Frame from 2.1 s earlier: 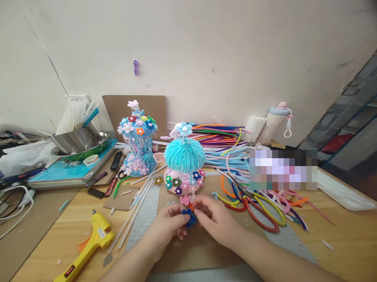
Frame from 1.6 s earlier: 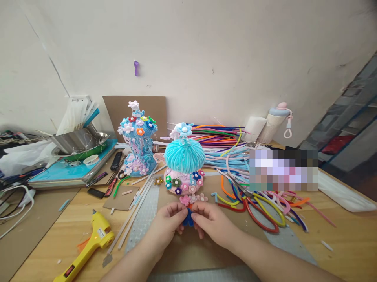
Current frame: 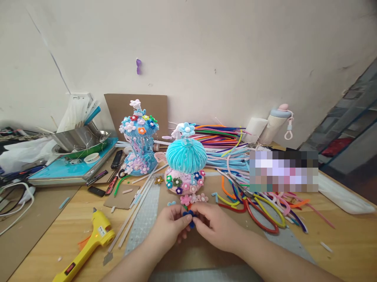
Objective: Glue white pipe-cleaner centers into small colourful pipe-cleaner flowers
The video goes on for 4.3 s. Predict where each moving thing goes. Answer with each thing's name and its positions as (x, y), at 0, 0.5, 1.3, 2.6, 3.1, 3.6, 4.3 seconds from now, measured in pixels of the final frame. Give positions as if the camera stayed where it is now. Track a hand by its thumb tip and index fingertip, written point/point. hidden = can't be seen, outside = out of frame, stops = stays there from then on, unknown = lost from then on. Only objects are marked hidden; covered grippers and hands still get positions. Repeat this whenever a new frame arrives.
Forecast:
left hand: (196, 215)/(189, 220) (195, 213)/(189, 222) (196, 218)/(192, 224) (194, 212)/(191, 218) (194, 217)/(192, 219) (196, 214)/(190, 219) (194, 212)/(191, 211)
right hand: (195, 221)/(191, 225) (195, 222)/(195, 226) (196, 219)/(199, 225) (195, 213)/(196, 222) (194, 216)/(196, 221) (197, 218)/(198, 228) (192, 212)/(192, 217)

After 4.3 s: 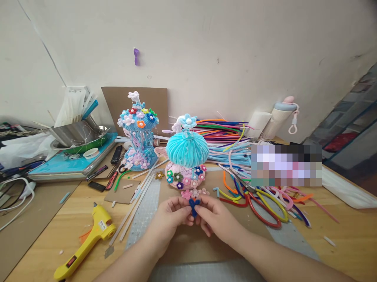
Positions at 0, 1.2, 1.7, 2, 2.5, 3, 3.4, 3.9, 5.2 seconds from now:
left hand: (195, 206)/(191, 206) (195, 212)/(193, 214) (193, 211)/(191, 217) (194, 211)/(195, 208) (193, 209)/(192, 213) (193, 212)/(193, 218) (195, 209)/(194, 208) (192, 211)/(191, 216) (190, 213)/(188, 223)
right hand: (192, 206)/(193, 212) (195, 212)/(195, 217) (197, 213)/(196, 221) (198, 212)/(198, 218) (196, 209)/(194, 216) (198, 215)/(199, 222) (195, 206)/(196, 213) (196, 213)/(198, 223) (198, 215)/(200, 223)

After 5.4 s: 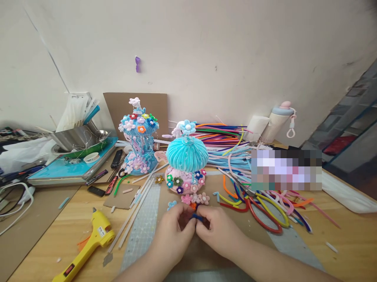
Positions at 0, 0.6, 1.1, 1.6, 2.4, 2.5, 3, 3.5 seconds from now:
dark blue pipe-cleaner flower: (197, 218) (195, 216) (193, 216) (193, 214) (179, 204) (184, 216) (181, 221) hidden
left hand: (193, 219)/(195, 220) (190, 219)/(193, 221) (188, 217)/(189, 224) (190, 206)/(190, 209) (180, 201)/(178, 201) (184, 209)/(184, 210) (176, 201)/(182, 200) (186, 215)/(198, 204)
right hand: (199, 222)/(199, 226) (197, 218)/(195, 224) (194, 217)/(194, 224) (194, 214)/(199, 223) (218, 182)/(217, 191) (215, 184)/(215, 193) (216, 198)/(202, 194) (220, 210)/(199, 196)

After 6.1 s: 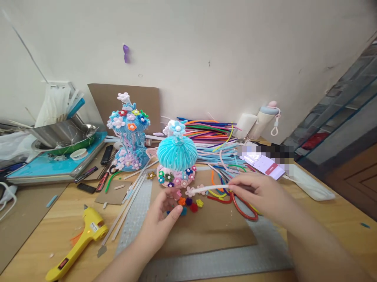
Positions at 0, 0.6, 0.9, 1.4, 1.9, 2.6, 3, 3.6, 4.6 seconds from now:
white pipe cleaner: hidden (195, 205) (214, 215) (189, 214) (183, 207) (186, 212) (183, 214) (183, 212) (183, 209)
left hand: (180, 204)/(179, 191) (181, 208)/(181, 218) (188, 214)/(188, 223) (185, 216)/(186, 220) (181, 211)/(177, 214) (181, 217)/(184, 223) (179, 213)/(181, 218) (180, 212)/(182, 217) (179, 209)/(180, 216)

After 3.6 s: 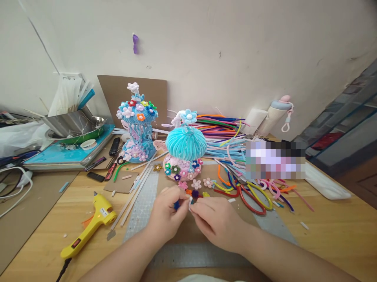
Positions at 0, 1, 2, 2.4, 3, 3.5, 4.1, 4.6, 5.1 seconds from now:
white pipe cleaner: (191, 201) (190, 198) (191, 198) (218, 244) (204, 244) outside (188, 275) (162, 209) (150, 215)
left hand: (187, 201)/(190, 205) (187, 198)/(188, 205) (188, 199)/(190, 204) (187, 221)/(189, 229) outside outside (188, 236)/(190, 237) (193, 226)/(190, 233) (187, 248)/(193, 247)
right hand: (197, 213)/(194, 218) (198, 208)/(193, 206) (196, 204)/(191, 208) (201, 223)/(198, 225) outside outside (195, 231)/(202, 240) (203, 231)/(198, 241) (192, 242)/(201, 254)

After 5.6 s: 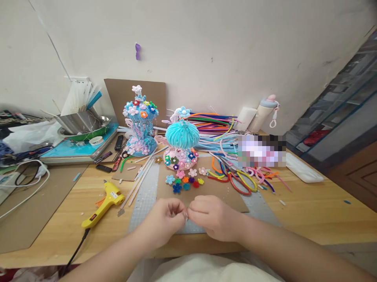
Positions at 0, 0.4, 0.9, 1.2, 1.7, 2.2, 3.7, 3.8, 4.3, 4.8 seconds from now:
white pipe cleaner: (186, 219) (158, 222) (168, 252) (157, 253) (160, 212) (226, 239) (211, 175) (207, 170) (209, 167) (216, 162)
red-handled scissors: (232, 177) (232, 177) (232, 177) (232, 177) (232, 177) (232, 177) (232, 177) (232, 177) (257, 173) hidden
left hand: (186, 215)/(186, 222) (184, 207)/(188, 207) (181, 222)/(184, 226) (185, 222)/(186, 231) (191, 217)/(190, 227) (191, 207)/(197, 208) (202, 190)/(197, 194) (199, 187)/(193, 191) (196, 185)/(192, 189) (207, 183)/(202, 189)
right hand: (195, 216)/(194, 225) (189, 201)/(193, 210) (189, 217)/(198, 224) (191, 222)/(196, 228) (196, 218)/(194, 230) (190, 204)/(188, 213) (221, 182)/(219, 181) (234, 177)/(233, 175) (251, 170)/(246, 178) unknown

